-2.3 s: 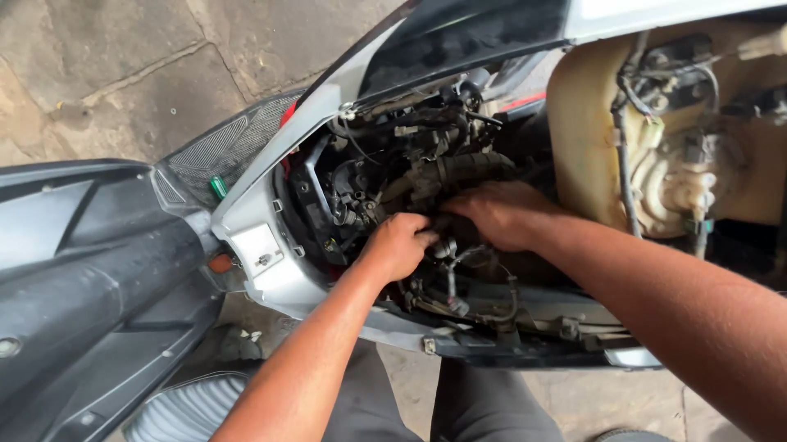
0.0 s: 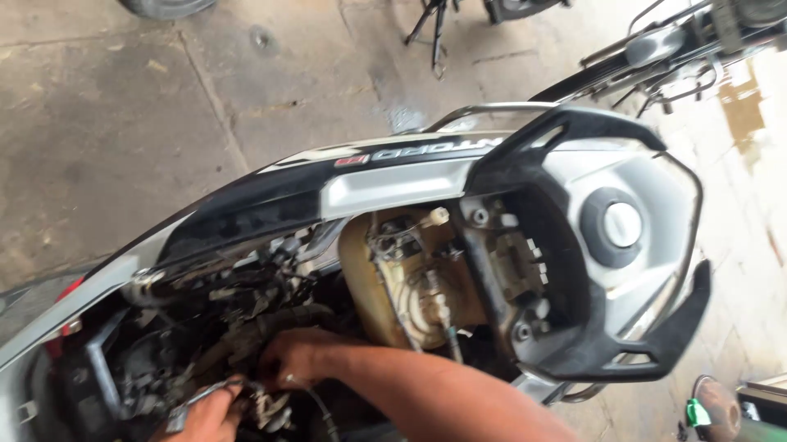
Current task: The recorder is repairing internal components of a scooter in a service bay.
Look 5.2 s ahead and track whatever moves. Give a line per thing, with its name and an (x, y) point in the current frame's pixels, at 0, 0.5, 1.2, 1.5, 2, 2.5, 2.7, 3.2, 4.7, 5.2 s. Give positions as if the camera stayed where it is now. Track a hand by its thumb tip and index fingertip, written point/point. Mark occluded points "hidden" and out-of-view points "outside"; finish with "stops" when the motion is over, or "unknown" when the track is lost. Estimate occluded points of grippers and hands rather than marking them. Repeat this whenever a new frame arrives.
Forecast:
wiring harness with black connector: (255, 393) (273, 373) (257, 367) (268, 360) (273, 359) (275, 357) (273, 359) (275, 362) stops
right hand: (272, 386)/(269, 375) (284, 374)/(282, 361) (283, 351)/(286, 347) (285, 343)/(295, 347) (287, 335)/(299, 348) (279, 338)/(291, 351) (278, 338)/(292, 351) (281, 345)/(292, 354) (291, 370)/(281, 355) (294, 364)/(284, 347)

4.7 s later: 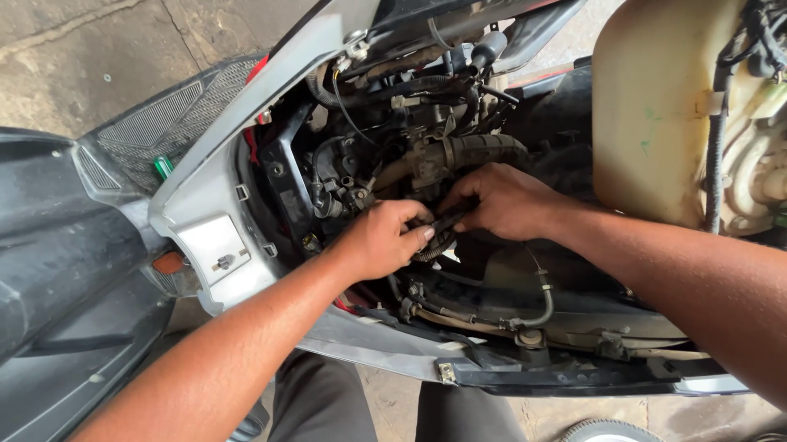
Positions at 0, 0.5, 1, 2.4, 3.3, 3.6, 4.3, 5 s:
wiring harness with black connector: (443, 225) (441, 220) (438, 223) (439, 216) (435, 219) (435, 219) (427, 216) (431, 222)
left hand: (431, 231)/(428, 226) (430, 234)/(429, 225) (435, 235)/(423, 224) (426, 219)/(423, 218) (433, 225)/(437, 211) (431, 227)/(436, 213) (427, 222)/(422, 210) (419, 220)/(418, 208)
right hand: (457, 232)/(441, 213) (460, 226)/(445, 204) (456, 222)/(443, 211) (452, 215)/(452, 212) (450, 224)/(448, 210) stops

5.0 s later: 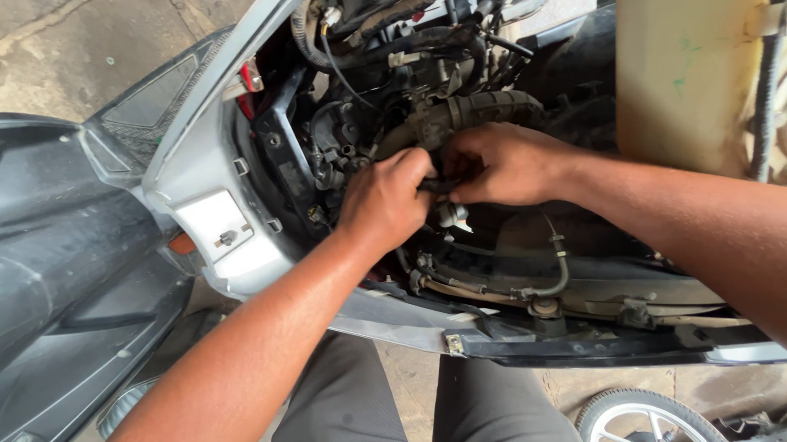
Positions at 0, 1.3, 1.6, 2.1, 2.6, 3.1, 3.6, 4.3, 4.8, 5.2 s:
left hand: (425, 186)/(423, 173) (428, 196)/(434, 196) (427, 199)/(431, 203) (427, 197)/(430, 196) (421, 180)/(425, 191) (421, 178)/(423, 174) (423, 181)/(425, 175) (428, 182)/(432, 179) (435, 202)/(442, 205) (432, 201)/(434, 209)
right hand: (457, 190)/(453, 173) (462, 200)/(453, 175) (457, 197)/(455, 172) (452, 200)/(444, 178) (450, 182)/(450, 174) (450, 177)/(453, 176) (448, 178)/(461, 187) (456, 194)/(452, 176) stops

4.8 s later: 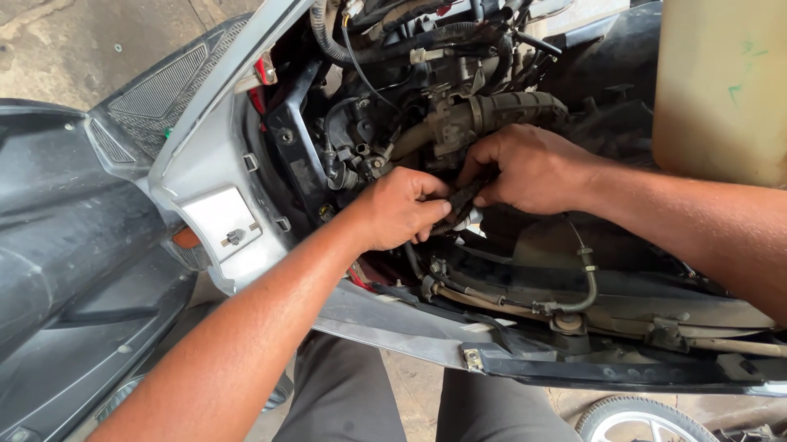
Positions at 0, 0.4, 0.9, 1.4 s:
left hand: (447, 208)/(453, 212) (444, 207)/(445, 215) (439, 206)/(437, 215) (437, 206)/(437, 217)

